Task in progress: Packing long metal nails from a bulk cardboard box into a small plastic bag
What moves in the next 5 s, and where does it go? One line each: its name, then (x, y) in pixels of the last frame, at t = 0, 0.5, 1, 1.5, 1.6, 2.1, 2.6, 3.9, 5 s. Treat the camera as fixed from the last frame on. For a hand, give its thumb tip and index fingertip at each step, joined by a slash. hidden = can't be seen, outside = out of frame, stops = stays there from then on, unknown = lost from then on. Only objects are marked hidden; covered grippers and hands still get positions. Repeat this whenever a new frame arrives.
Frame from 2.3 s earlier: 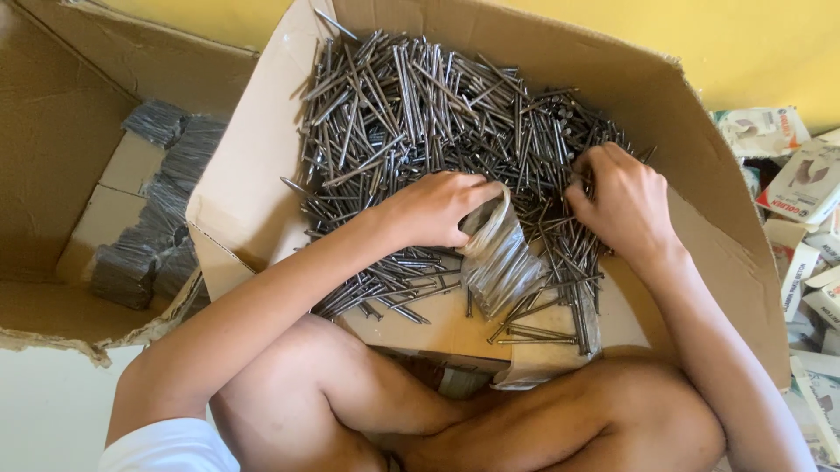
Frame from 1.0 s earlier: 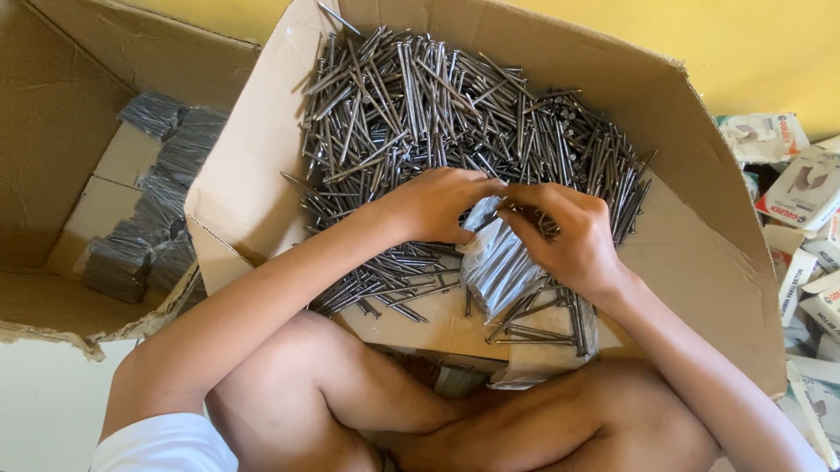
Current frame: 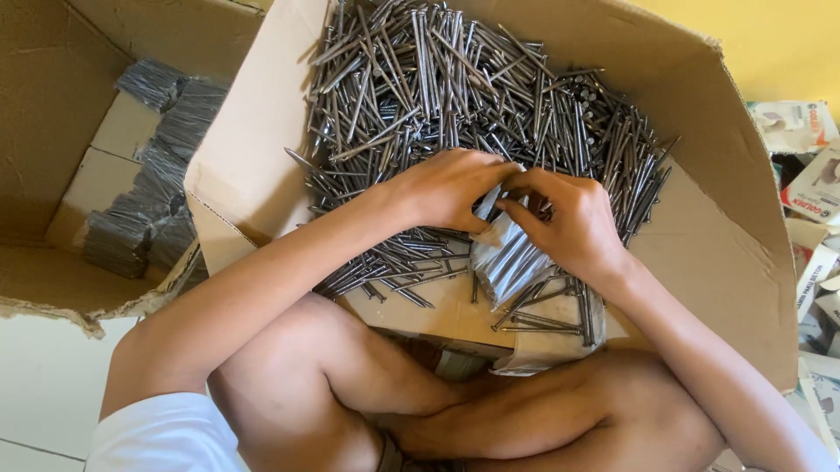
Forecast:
handful of long metal nails: hidden hidden hidden hidden hidden (591, 183) (628, 152) (534, 199) hidden
right hand: (506, 199)/(513, 189) (491, 209)/(514, 206) (586, 183)/(602, 168) (595, 191)/(597, 178) (595, 191)/(598, 180) (591, 196)/(601, 179) (618, 149)/(631, 137) (511, 193)/(516, 182) (539, 172)/(549, 176)

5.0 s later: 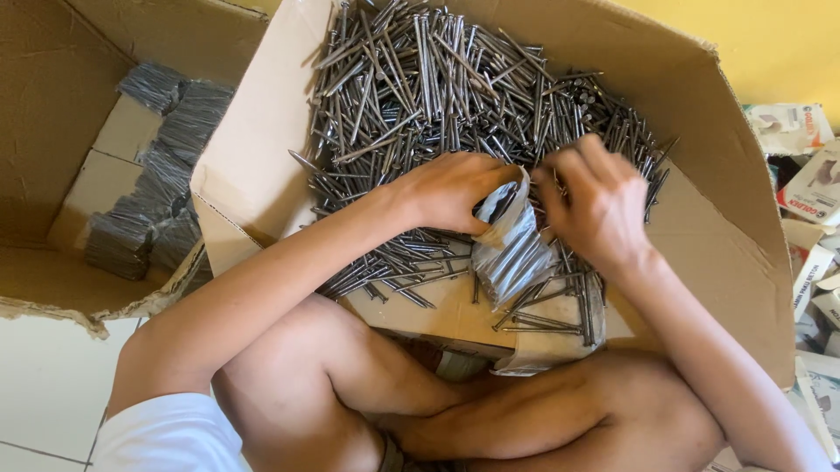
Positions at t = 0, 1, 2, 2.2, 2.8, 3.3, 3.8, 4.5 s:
handful of long metal nails: hidden (543, 196) (587, 175) (564, 184) (549, 192) (537, 194) hidden hidden
right hand: (538, 171)/(548, 174) (545, 208)/(548, 191) (562, 164)/(612, 112) (539, 173)/(570, 142) (520, 188)/(525, 175) (520, 198)/(521, 190) (519, 212)/(521, 198) (517, 212)/(529, 202)

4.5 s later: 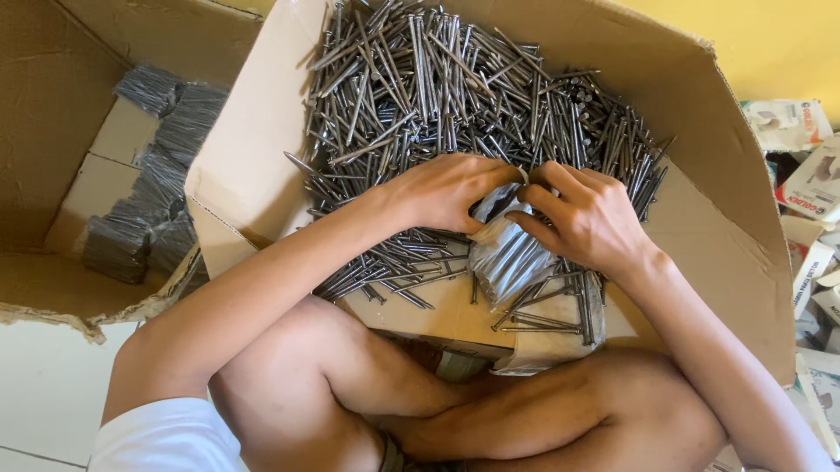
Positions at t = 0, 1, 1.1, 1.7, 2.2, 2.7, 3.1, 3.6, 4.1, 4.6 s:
handful of long metal nails: hidden hidden hidden hidden (631, 161) (577, 190) (549, 190) (534, 194) (513, 203) hidden
left hand: (481, 223)/(522, 178) (477, 225)/(518, 184) (477, 224)/(519, 183) (476, 223)/(505, 189) stops
right hand: (515, 213)/(527, 203) (564, 194)/(564, 170) (565, 195)/(567, 168) (571, 187)/(571, 160) (617, 141)/(621, 126) (558, 174)/(564, 167) (522, 181)/(530, 161) (510, 194)/(517, 183) (507, 206)/(517, 197) (494, 209)/(519, 204)

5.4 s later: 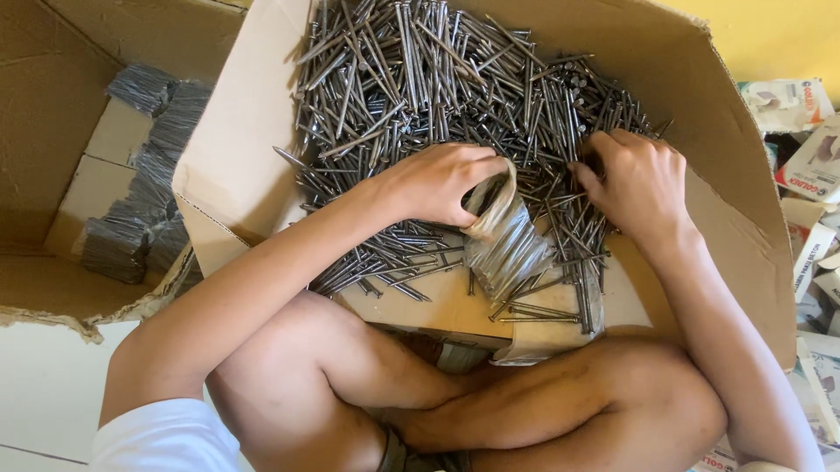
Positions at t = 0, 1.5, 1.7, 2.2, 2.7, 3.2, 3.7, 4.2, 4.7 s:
handful of long metal nails: (589, 164) (577, 175) (582, 166) (562, 175) (562, 182) (524, 186) (530, 183) (527, 182) (527, 190)
right hand: (577, 167)/(599, 156) (547, 172)/(560, 169) (551, 160)/(567, 158) (542, 180)/(543, 173) (530, 172)/(557, 144) (496, 190)/(504, 157) (510, 179)/(512, 165) (507, 182)/(513, 163) (509, 184)/(511, 175)

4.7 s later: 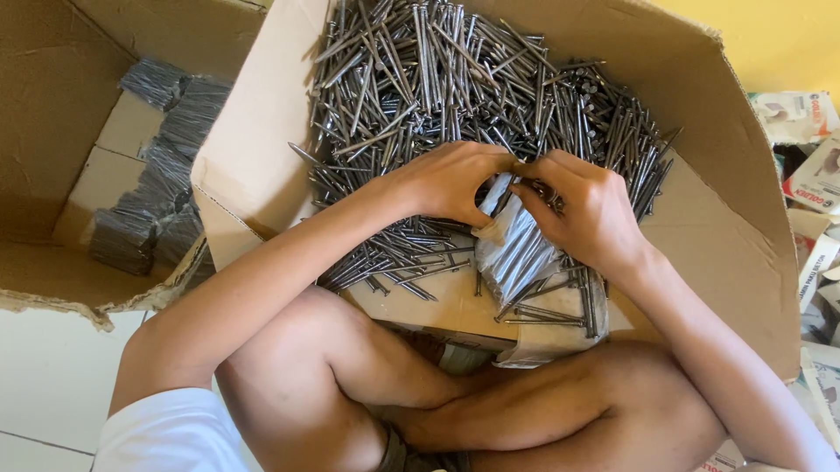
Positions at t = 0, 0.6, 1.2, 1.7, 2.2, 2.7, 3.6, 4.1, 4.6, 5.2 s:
handful of long metal nails: hidden hidden hidden hidden hidden hidden hidden hidden (584, 171) (621, 160)
right hand: (520, 186)/(522, 178) (536, 193)/(532, 190) (534, 191)/(533, 201) (536, 191)/(537, 204) (535, 193)/(535, 202) (534, 194)/(531, 207) (533, 195)/(514, 200) (578, 176)/(591, 157) (583, 185)/(590, 164) (594, 142)/(590, 136)

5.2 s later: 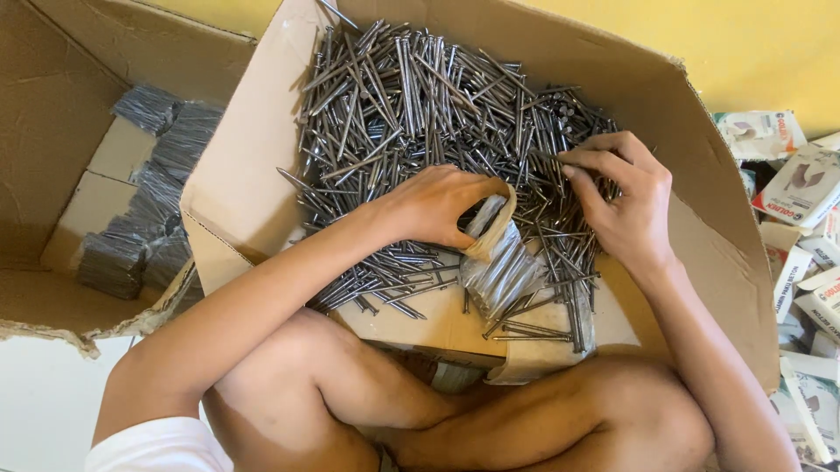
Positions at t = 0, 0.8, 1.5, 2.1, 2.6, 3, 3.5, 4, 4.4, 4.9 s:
small clear plastic bag of nails: (500, 257) (496, 260) (496, 259) (496, 262) (498, 260) (499, 260) (504, 241) (512, 221) (530, 233) (532, 244)
handful of long metal nails: (593, 180) (551, 210) (534, 199) (522, 202) (526, 191) (541, 189) (577, 205) (595, 202) (599, 212) (598, 210)
left hand: (478, 253)/(505, 197) (478, 252)/(503, 194) (484, 255)/(503, 192) (488, 219)/(496, 204) (495, 212)/(498, 203) (498, 222)/(493, 220) (506, 217)/(504, 215) (511, 192)/(518, 201) (525, 224)/(541, 226) (523, 258)/(490, 259)
right hand: (567, 163)/(563, 157) (519, 195)/(528, 187) (499, 207)/(514, 186) (497, 212)/(497, 179) (507, 206)/(508, 163) (515, 190)/(521, 150) (543, 194)/(556, 153) (558, 197)/(564, 152) (570, 222)/(564, 196) (564, 229)/(563, 200)

